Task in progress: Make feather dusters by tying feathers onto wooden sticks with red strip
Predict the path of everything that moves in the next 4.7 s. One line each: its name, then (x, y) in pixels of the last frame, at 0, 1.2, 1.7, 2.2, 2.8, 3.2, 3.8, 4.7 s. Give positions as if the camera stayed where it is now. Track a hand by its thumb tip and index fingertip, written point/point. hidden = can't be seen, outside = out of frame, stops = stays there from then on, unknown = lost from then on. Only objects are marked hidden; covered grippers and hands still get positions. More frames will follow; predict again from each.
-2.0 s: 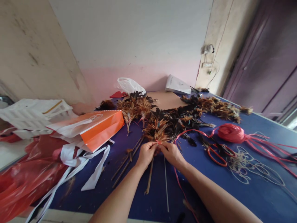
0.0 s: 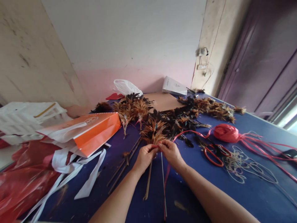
long red plastic strip: (166, 178) (163, 181) (164, 181) (158, 181) (151, 180) (151, 180) (148, 181) (147, 179)
left hand: (159, 148)/(160, 148) (158, 146)/(159, 149) (161, 148)/(160, 155) (161, 150)/(162, 152) (161, 149)/(162, 153) (159, 150)/(162, 155) (161, 150)/(162, 152) (161, 149)/(162, 152)
right hand: (159, 143)/(159, 146) (160, 144)/(158, 146) (160, 146)/(157, 147) (160, 145)/(159, 148) (164, 140)/(164, 146) (166, 144)/(162, 138) (164, 148)/(162, 151) (162, 147)/(162, 149)

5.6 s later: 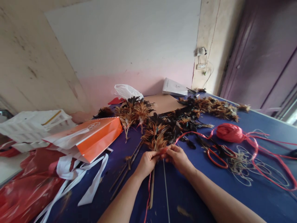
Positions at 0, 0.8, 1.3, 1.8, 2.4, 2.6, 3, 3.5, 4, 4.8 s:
left hand: (161, 155)/(165, 153) (161, 152)/(163, 157) (162, 154)/(163, 156) (161, 156)/(161, 162) (160, 155)/(162, 160) (160, 154)/(161, 160) (161, 155)/(163, 158) (162, 152)/(163, 152) stops
right hand: (165, 148)/(167, 151) (165, 149)/(167, 150) (165, 147)/(165, 149) (164, 155)/(159, 154) (169, 148)/(164, 145) (165, 157)/(160, 157) (163, 153)/(163, 160) (164, 150)/(164, 152) (164, 149)/(163, 151) (162, 148)/(164, 154)

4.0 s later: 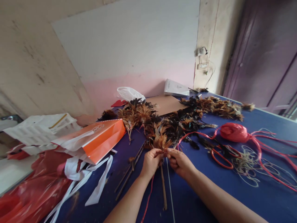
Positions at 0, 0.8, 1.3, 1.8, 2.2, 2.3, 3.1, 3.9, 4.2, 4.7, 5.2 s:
long red plastic strip: (152, 186) (150, 187) (147, 187) (150, 189) (151, 188) (151, 188) (150, 193) (148, 194) (147, 197) (150, 200) (152, 193)
right hand: (167, 150)/(167, 151) (165, 149)/(168, 154) (165, 159)/(162, 163) (167, 156)/(165, 158) (166, 158)/(164, 161) (166, 158)/(165, 161) (165, 154)/(163, 156) (165, 152)/(163, 148) (167, 153)/(163, 144) stops

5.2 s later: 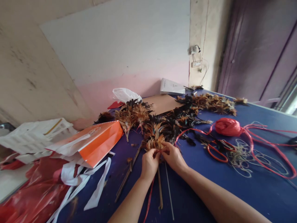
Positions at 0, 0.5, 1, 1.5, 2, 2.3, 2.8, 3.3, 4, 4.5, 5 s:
long red plastic strip: (151, 192) (151, 188) (152, 187) (152, 187) (152, 187) (151, 187) (155, 187) (151, 187) (153, 188) (151, 192) (155, 192)
left hand: (160, 152)/(162, 153) (159, 152)/(161, 153) (160, 153)/(161, 155) (163, 157)/(164, 157) (163, 154)/(162, 156) (162, 154)/(163, 155) (162, 155)/(163, 155) (159, 152)/(160, 155) (162, 158)/(164, 157) (163, 159)/(166, 157) (156, 152)/(155, 163)
right hand: (164, 153)/(161, 143) (163, 154)/(159, 154) (163, 154)/(159, 155) (164, 153)/(161, 153) (164, 155)/(160, 156) (164, 156)/(160, 159) (165, 156)/(164, 161) (164, 153)/(161, 154) (166, 147)/(166, 150) (162, 151)/(163, 151) (171, 158)/(163, 156)

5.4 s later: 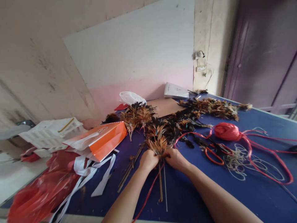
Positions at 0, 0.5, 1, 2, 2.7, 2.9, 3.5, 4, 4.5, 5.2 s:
feather duster on a wooden stick: (158, 142) (158, 141) (157, 137) (162, 140) (162, 139) (163, 138) (166, 135) (166, 132) (167, 131) (134, 86)
long red plastic strip: (151, 188) (151, 183) (163, 169) (163, 178) (161, 180) (158, 179) (157, 178) (166, 179) (159, 182) (144, 151)
left hand: (161, 155)/(158, 162) (163, 155)/(160, 158) (162, 151)/(163, 155) (161, 148)/(161, 156) (159, 150)/(160, 159) (158, 151)/(160, 158) (161, 152)/(162, 158) (158, 151)/(162, 153) (154, 151)/(158, 151) (132, 110)/(135, 115)
right hand: (169, 159)/(161, 159) (165, 151)/(164, 149) (168, 154)/(165, 149) (162, 150)/(162, 152) (161, 150)/(162, 153) (161, 151)/(162, 156) (162, 150)/(163, 154) (160, 152)/(160, 159) (159, 155)/(162, 163) (151, 167)/(147, 168)

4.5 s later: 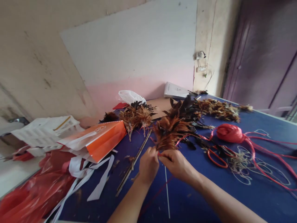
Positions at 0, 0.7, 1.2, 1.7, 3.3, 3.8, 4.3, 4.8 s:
feather duster on a wooden stick: (170, 132) (136, 83) (177, 113) (237, 148) (162, 117) (162, 123) (174, 130) (172, 132)
long red plastic strip: (162, 186) (148, 154) (193, 181) (241, 209) (210, 190) (196, 188) (184, 187) (186, 182)
left hand: (155, 152)/(159, 152) (133, 109)/(137, 114) (161, 143)/(159, 151) (215, 166)/(213, 180) (145, 150)/(143, 161) (157, 144)/(154, 145) (170, 148)/(169, 152) (169, 149)/(169, 151)
right hand: (161, 157)/(165, 166) (157, 173)/(151, 173) unknown

